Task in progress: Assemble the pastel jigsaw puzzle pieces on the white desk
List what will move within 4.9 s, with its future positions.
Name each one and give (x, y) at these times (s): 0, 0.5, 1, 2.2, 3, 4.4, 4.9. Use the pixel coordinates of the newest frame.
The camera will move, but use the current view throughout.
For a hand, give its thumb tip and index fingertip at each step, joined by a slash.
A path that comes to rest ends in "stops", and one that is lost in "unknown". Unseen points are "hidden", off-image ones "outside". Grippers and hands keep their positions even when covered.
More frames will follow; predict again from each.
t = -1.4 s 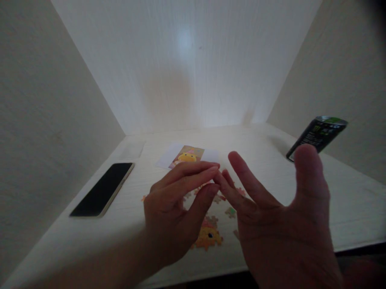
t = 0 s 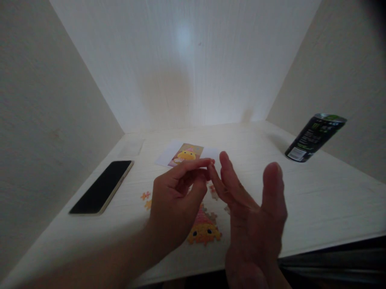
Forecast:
left hand: (210, 177)/(212, 163) (217, 175)/(216, 181) (213, 174)/(217, 180) (212, 175)/(211, 183) (212, 169)/(209, 178) (214, 176)/(212, 169) (206, 175)/(211, 169)
right hand: (242, 236)/(284, 174) (238, 270)/(277, 170) (198, 259)/(231, 172) (274, 222)/(257, 145) (287, 164)/(243, 147) (274, 196)/(255, 147) (277, 186)/(252, 147)

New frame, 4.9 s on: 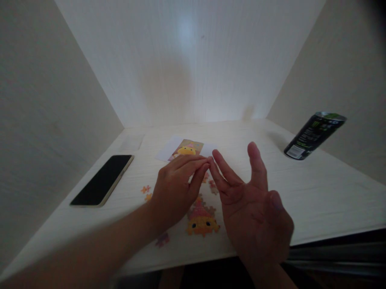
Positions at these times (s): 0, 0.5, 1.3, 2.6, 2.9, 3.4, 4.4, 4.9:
left hand: (206, 169)/(211, 163) (211, 170)/(213, 164) (209, 170)/(212, 165) (218, 186)/(220, 176) (218, 194)/(226, 187) (212, 190)/(227, 187) (208, 176)/(211, 167) (214, 172)/(212, 162)
right hand: (276, 178)/(252, 142) (280, 175)/(253, 143) (276, 175)/(253, 141) (329, 164)/(266, 135) (350, 174)/(274, 134) (367, 211)/(307, 139) (300, 166)/(241, 159) (262, 160)/(232, 162)

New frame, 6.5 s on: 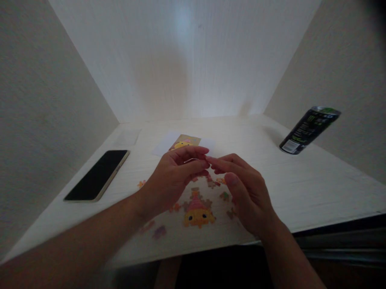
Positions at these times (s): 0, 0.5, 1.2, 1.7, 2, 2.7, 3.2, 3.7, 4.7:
left hand: (209, 161)/(207, 152) (203, 162)/(200, 149) (200, 164)/(200, 149) (201, 163)/(199, 149) (201, 162)/(199, 149) (201, 163)/(199, 150) (208, 169)/(208, 155) (210, 171)/(209, 158) (208, 167)/(210, 155)
right hand: (225, 175)/(207, 160) (215, 179)/(200, 162) (213, 179)/(197, 163) (212, 178)/(196, 162) (212, 179)/(196, 160) (215, 178)/(199, 161) (227, 174)/(208, 168) (227, 177)/(207, 172) (230, 174)/(208, 170)

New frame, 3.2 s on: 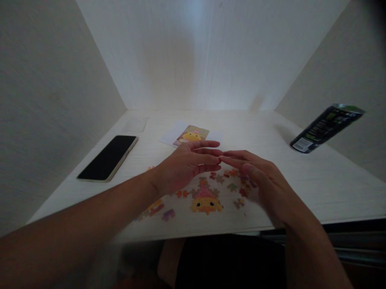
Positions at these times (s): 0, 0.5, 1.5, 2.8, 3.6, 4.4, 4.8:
left hand: (220, 158)/(220, 145) (222, 160)/(220, 148) (222, 156)/(223, 145) (228, 154)/(226, 144) (236, 161)/(233, 152) (232, 159)/(229, 153) (226, 153)/(219, 146)
right hand: (240, 164)/(220, 157) (240, 167)/(219, 161) (243, 164)/(222, 158) (242, 154)/(222, 157) (236, 156)/(233, 160) (246, 154)/(238, 152) (236, 178)/(224, 171)

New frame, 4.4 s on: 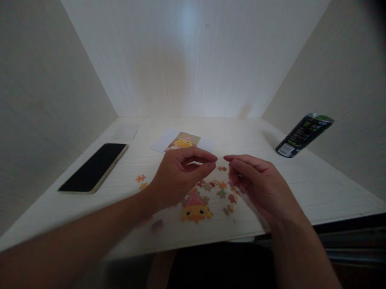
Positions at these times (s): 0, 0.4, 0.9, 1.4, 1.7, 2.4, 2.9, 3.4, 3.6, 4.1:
left hand: (218, 168)/(216, 161) (213, 162)/(207, 154) (203, 160)/(206, 155) (176, 212)/(176, 207) (177, 211)/(177, 208) (181, 215)/(177, 208) (184, 261)/(174, 221) (182, 237)/(174, 212) (177, 227)/(173, 207) (185, 232)/(175, 212)
right hand: (232, 162)/(226, 159) (225, 185)/(214, 178) (226, 186)/(216, 182) (235, 169)/(229, 160) (244, 166)/(237, 154) (276, 200)/(268, 176) (191, 245)/(189, 221) (187, 228)/(181, 212) (182, 221)/(179, 206) (185, 223)/(181, 210)

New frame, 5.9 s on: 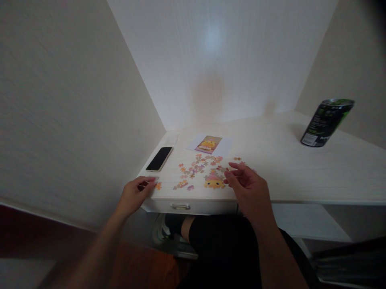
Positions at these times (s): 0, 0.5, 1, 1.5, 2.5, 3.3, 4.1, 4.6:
yellow-orange jigsaw piece: (159, 185) (164, 184) (169, 182) (171, 180) (176, 175) stops
orange-pink jigsaw piece: (181, 165) (181, 165) (181, 165) (181, 165) (188, 158) (190, 155) stops
left hand: (156, 183)/(156, 180) (161, 191)/(164, 185) (171, 181)/(170, 180) (179, 169)/(177, 168) (184, 160)/(189, 158) (191, 158)/(191, 154) stops
right hand: (226, 171)/(227, 165) (226, 171)/(227, 165) (226, 171)/(228, 165) (226, 171)/(228, 166) (263, 164)/(266, 160) (276, 166)/(279, 163) (270, 167)/(273, 163) (269, 167)/(273, 163)

